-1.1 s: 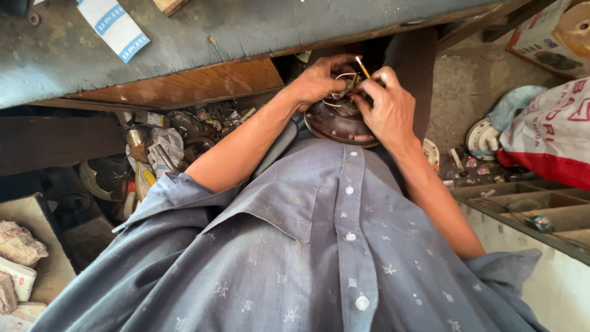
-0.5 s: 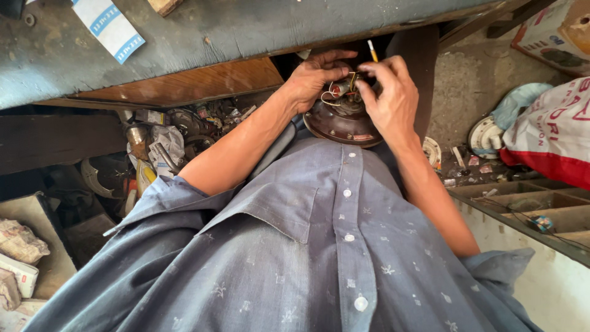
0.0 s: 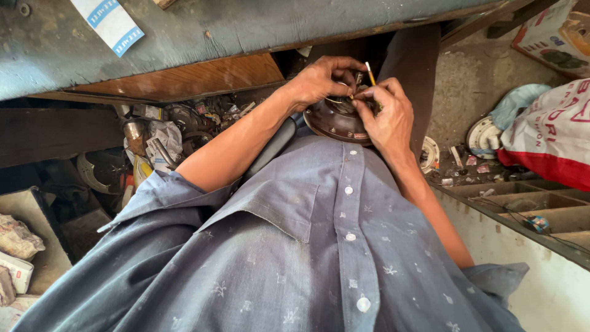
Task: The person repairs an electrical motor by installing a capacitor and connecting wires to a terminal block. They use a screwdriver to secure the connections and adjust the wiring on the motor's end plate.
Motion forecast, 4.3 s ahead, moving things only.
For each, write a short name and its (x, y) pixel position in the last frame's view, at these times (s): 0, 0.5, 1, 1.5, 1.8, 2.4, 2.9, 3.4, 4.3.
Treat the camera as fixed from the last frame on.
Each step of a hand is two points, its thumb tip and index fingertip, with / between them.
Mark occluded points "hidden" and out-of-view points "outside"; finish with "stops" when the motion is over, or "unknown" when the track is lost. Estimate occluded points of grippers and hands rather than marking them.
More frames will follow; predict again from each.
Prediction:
yellow screwdriver: (374, 84) (378, 78) (386, 84) (385, 85) (385, 86) (388, 116) (388, 115) (387, 110) (387, 107)
left hand: (348, 94)/(366, 69) (349, 91)/(369, 54) (350, 92)/(366, 48) (351, 91)/(361, 43) (352, 91)/(363, 41) (354, 92)/(367, 49) (355, 92)/(361, 50) stops
right hand: (355, 101)/(361, 94) (361, 97)/(365, 86) (370, 97)/(374, 85) (370, 97)/(373, 85) (370, 97)/(373, 85) (389, 119)/(390, 106) (386, 116)/(390, 105) (380, 110)/(388, 101) (384, 99)/(392, 106)

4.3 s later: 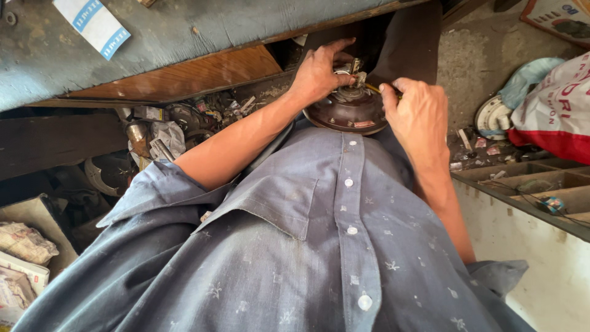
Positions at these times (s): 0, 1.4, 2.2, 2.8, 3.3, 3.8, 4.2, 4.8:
yellow screwdriver: (386, 93) (386, 91) (387, 92) (390, 69) (362, 67) (365, 66) stops
right hand: (382, 85)/(391, 92) (379, 89)/(387, 86) (380, 93)/(388, 84) (384, 85)/(386, 71) (357, 80)/(364, 74) (360, 81)/(365, 76) stops

